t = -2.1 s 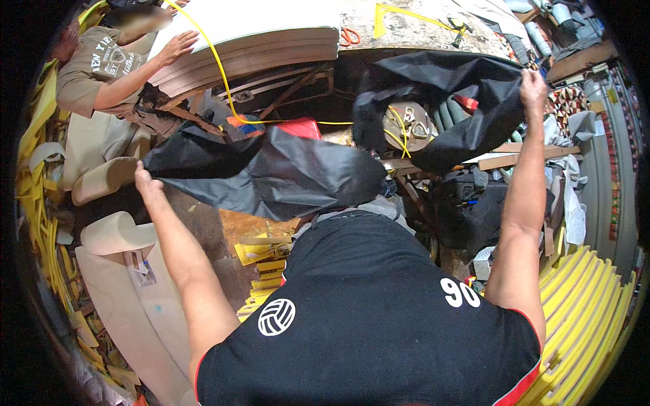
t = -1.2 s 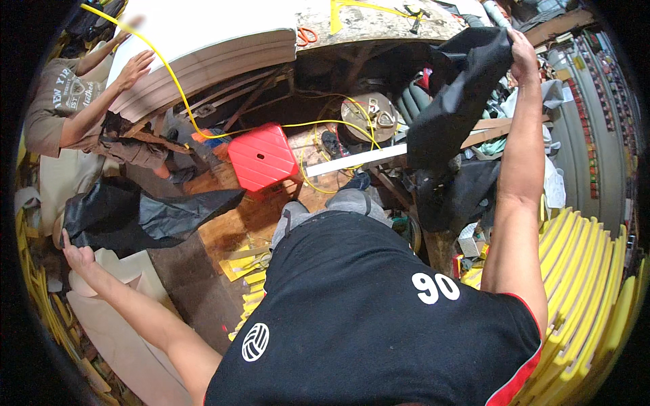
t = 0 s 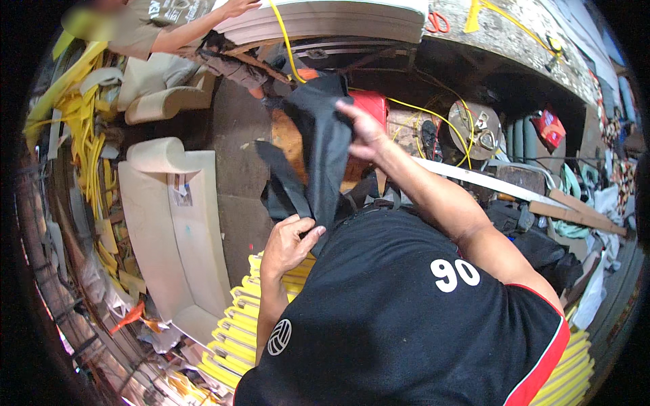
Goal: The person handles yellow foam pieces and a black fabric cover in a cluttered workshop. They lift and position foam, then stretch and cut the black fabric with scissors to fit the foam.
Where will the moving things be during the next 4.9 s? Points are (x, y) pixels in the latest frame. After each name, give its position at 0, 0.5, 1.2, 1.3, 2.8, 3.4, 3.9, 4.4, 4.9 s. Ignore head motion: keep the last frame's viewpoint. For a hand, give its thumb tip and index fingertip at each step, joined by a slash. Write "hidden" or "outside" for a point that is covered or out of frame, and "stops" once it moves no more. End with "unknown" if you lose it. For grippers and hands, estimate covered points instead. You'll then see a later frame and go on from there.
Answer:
black fabric strip: (281, 188) (280, 185) (196, 196) (195, 198) (134, 141) (133, 119) (145, 70) (167, 23) outside
black fabric strip: (325, 142) (338, 127) (242, 141) (241, 144) (137, 105) (146, 56) (169, 13) outside outside
left hand: (320, 230)/(309, 232) (291, 238)/(285, 242) (214, 217)/(214, 214) (214, 217)/(214, 215) (124, 141)/(126, 140) (131, 105)/(129, 104) (143, 55)/(142, 57) (172, 2)/(174, 1) outside
right hand: (338, 103)/(322, 110) (396, 40)/(387, 39) (310, 32)/(312, 30) (302, 31)/(306, 29) (140, 75)/(144, 75) outside outside outside outside

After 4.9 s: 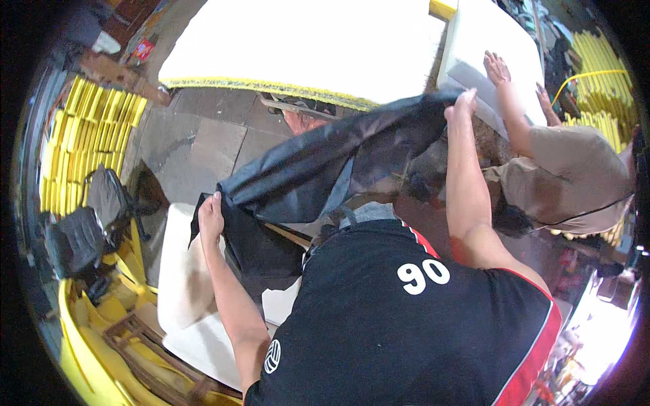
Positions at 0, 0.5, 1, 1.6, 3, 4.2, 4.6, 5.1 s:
black fabric strip: (256, 254) (216, 177) (218, 146) (213, 105) (220, 50) stops
black fabric strip: (335, 157) (325, 108) (317, 97) (313, 99) (357, 62) (351, 190) (465, 219) (473, 227)
left hand: (216, 193)/(216, 209) (217, 122)/(202, 130) (214, 118)/(215, 116) (194, 122)/(188, 127) (348, 14)/(353, 1) (422, 236)/(427, 233) (494, 192)/(489, 189) (475, 212)/(486, 200)
right hand: (476, 88)/(462, 86) (391, 83)/(411, 77) (397, 85)/(417, 80) (388, 81)/(412, 86) (409, 125)/(408, 112) (460, 252)/(477, 252) (493, 267)/(500, 273) (479, 236)/(490, 231)

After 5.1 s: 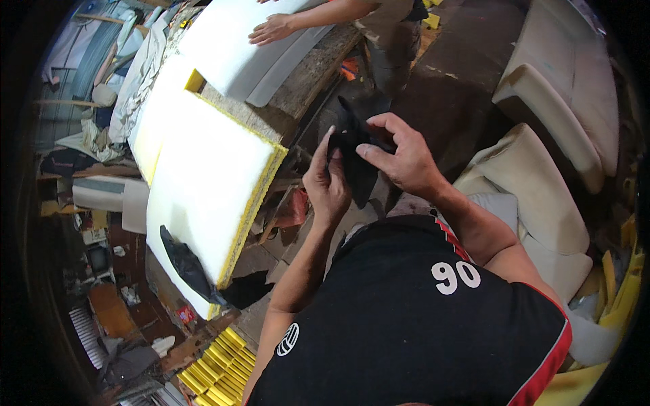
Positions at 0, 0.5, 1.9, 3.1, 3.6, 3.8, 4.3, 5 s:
black fabric strip: (355, 152) (307, 188) (283, 193) (271, 174) (223, 196) (223, 188) (176, 167) (138, 164)
left hand: (338, 149)/(332, 128) (286, 186)/(285, 168) (265, 180)/(262, 181) (246, 171)/(240, 160) (206, 173)/(207, 157) (179, 164)/(180, 155) (98, 151)/(97, 140) (68, 195)/(65, 187)
right hand: (365, 149)/(369, 127) (322, 147)/(310, 126) (295, 182)/(296, 183) (287, 157)/(285, 151) (222, 168)/(220, 159) (241, 179)/(240, 162) (266, 168)/(274, 162) (221, 119)/(226, 116)

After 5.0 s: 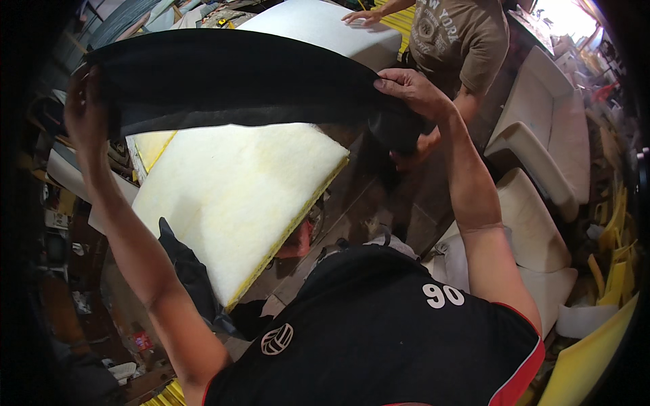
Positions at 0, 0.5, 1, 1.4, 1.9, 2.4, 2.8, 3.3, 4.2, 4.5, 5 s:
black fabric strip: (254, 79) (260, 152) (305, 197) (341, 212) (341, 234) (327, 263) (333, 259) (336, 275) (324, 274) (323, 286) (299, 319)
left hand: (93, 72)/(91, 65) (87, 260)/(86, 252) (196, 323)/(196, 317) (251, 341)/(249, 335) (272, 337)/(272, 328) (276, 337)/(276, 331) (279, 335)/(281, 327) (282, 337)/(286, 333) (266, 339)/(268, 332) (265, 341)/(267, 334) (262, 348)/(266, 343)
right hand: (377, 86)/(369, 89) (358, 148)/(362, 126) (311, 259)/(301, 254) (321, 283)/(313, 281) (312, 298)/(311, 293) (305, 324)/(306, 318) (307, 330)/(310, 325) (321, 332)/(322, 327) (308, 338)/(312, 340) (304, 344)/(306, 346) (295, 366)/(295, 358)

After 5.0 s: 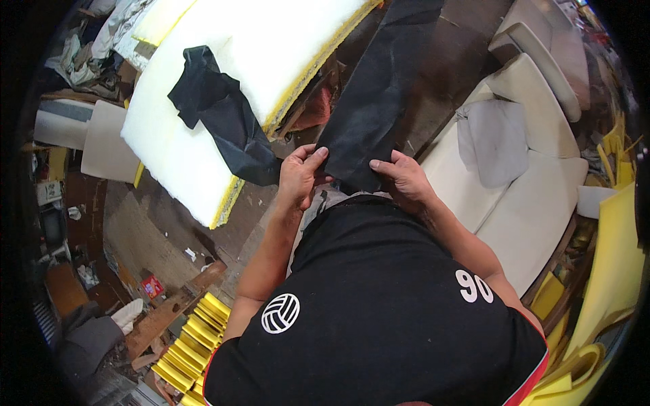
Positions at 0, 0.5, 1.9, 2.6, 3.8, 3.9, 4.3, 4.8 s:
black fabric strip: (378, 81) (379, 84) (372, 85) (373, 72) (444, 56) (442, 55) (427, 48) (423, 47)
left hand: (324, 148)/(324, 148) (328, 151)/(327, 151) (339, 182)/(339, 176) (341, 187)/(340, 185) (428, 55)/(428, 61) (423, 55)/(425, 61) (406, 55)/(406, 62) (407, 61)/(410, 70)
right hand: (374, 160)/(369, 156) (374, 165)/(369, 159) (344, 159)/(358, 172) (383, 92)/(379, 104) (456, 129)/(444, 132) (452, 129)/(442, 135) (432, 155)/(425, 150) (420, 160)/(420, 166)

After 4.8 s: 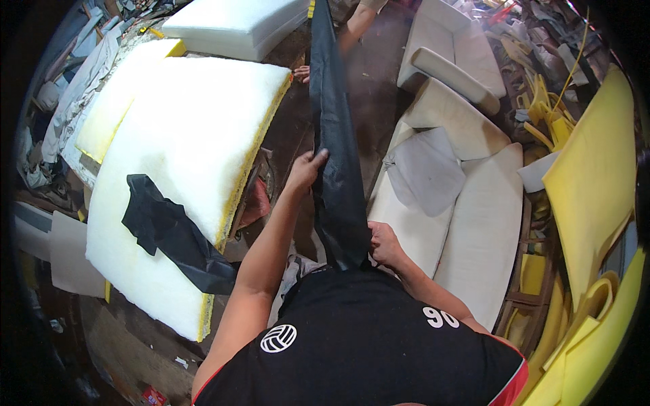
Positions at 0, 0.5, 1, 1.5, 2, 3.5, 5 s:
black fabric strip: (178, 235) (178, 235) (178, 235) (178, 235) (178, 235) (178, 235) (189, 212)
black fabric strip: (335, 132) (325, 140) (304, 130) (291, 121) (303, 107) (301, 71) (296, 116)
left hand: (324, 151)/(329, 156) (308, 220)/(313, 219) (305, 178)/(292, 183) (285, 193)/(282, 183) (290, 194)/(285, 183) (279, 208)/(271, 201) (236, 293)/(232, 290)
right hand: (359, 236)/(361, 240) (339, 228)/(350, 241) (301, 247)/(304, 244) (283, 155)/(301, 161) (296, 86)/(302, 95) (278, 150)/(292, 161) (294, 202)/(311, 206)

